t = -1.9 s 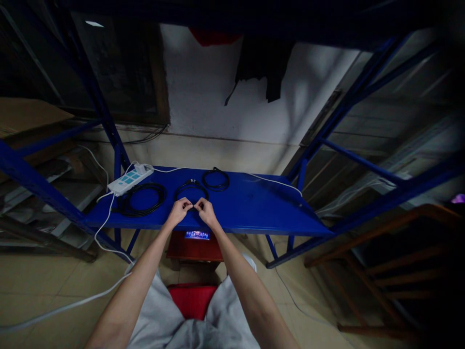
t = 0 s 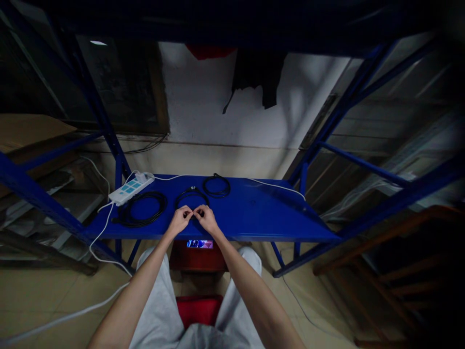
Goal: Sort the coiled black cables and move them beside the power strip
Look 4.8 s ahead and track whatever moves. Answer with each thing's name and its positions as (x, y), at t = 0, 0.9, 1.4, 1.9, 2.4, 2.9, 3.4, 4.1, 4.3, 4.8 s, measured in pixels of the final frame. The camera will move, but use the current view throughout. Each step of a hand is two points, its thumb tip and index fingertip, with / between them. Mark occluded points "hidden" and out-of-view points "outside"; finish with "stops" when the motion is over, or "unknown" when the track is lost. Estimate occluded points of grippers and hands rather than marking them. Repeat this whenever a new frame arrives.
left hand: (192, 212)/(193, 216) (192, 212)/(191, 214) (192, 211)/(193, 212) (193, 214)/(195, 215) (193, 211)/(194, 216) (192, 211)/(193, 213) (192, 211)/(192, 211) (192, 213)/(193, 215) (189, 211)/(190, 215) (180, 210)/(184, 205)
right hand: (195, 213)/(194, 213) (197, 213)/(196, 215) (196, 212)/(195, 214) (197, 211)/(195, 213) (195, 213)/(194, 212) (197, 214)/(195, 215) (197, 213)/(195, 215) (197, 211)/(194, 212) (199, 212)/(195, 208) (223, 212)/(219, 206)

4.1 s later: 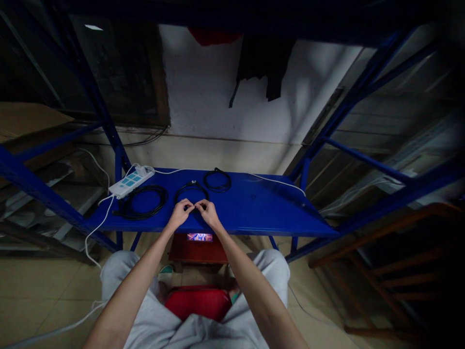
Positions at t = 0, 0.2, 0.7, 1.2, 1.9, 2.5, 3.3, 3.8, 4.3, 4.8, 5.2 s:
coiled black cable: (191, 196) (191, 197) (194, 197) (195, 192) (157, 185) (153, 194) hidden hidden hidden hidden hidden
coiled black cable: (217, 180) (217, 180) (217, 180) (217, 180) (217, 180) (217, 180) (217, 189) (215, 191) (210, 198) (209, 197) (205, 196)
left hand: (193, 207)/(194, 209) (190, 205)/(191, 209) (181, 204)/(185, 199) (197, 206)/(195, 206) (167, 202)/(163, 206) (178, 214)/(180, 201) (220, 197)/(220, 196) (224, 202)/(222, 201) (214, 211)/(214, 212) (212, 211)/(212, 213) (210, 208)/(209, 211)
right hand: (198, 205)/(196, 206) (200, 206)/(196, 202) (225, 207)/(220, 200) (230, 200)/(226, 199) (230, 199)/(227, 199) (231, 199)/(227, 199) (262, 197)/(261, 194) (259, 198)/(256, 200) (257, 198)/(256, 200) (235, 197)/(233, 199) (221, 195)/(220, 198)

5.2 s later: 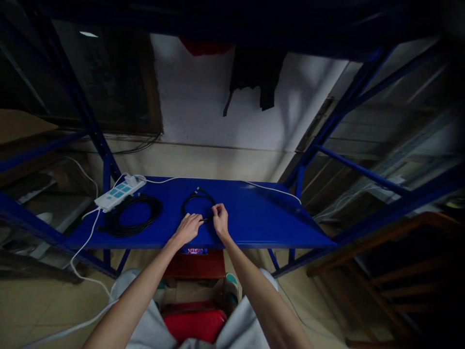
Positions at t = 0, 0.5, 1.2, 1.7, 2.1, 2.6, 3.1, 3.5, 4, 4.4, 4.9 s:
right hand: (215, 206)/(214, 209) (215, 206)/(213, 208) (206, 209)/(203, 211) (210, 211)/(205, 210) (209, 208)/(206, 209) (203, 212)/(204, 216) (204, 215)/(204, 217) (203, 215)/(205, 220) (211, 224)/(201, 220) (209, 224)/(201, 220) (207, 224)/(200, 215)

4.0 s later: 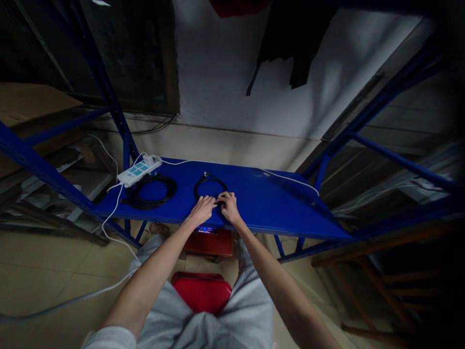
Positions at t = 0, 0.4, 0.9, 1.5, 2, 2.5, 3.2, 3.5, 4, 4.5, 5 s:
right hand: (225, 208)/(215, 203) (223, 208)/(215, 203) (221, 207)/(215, 198) (216, 206)/(217, 203) stops

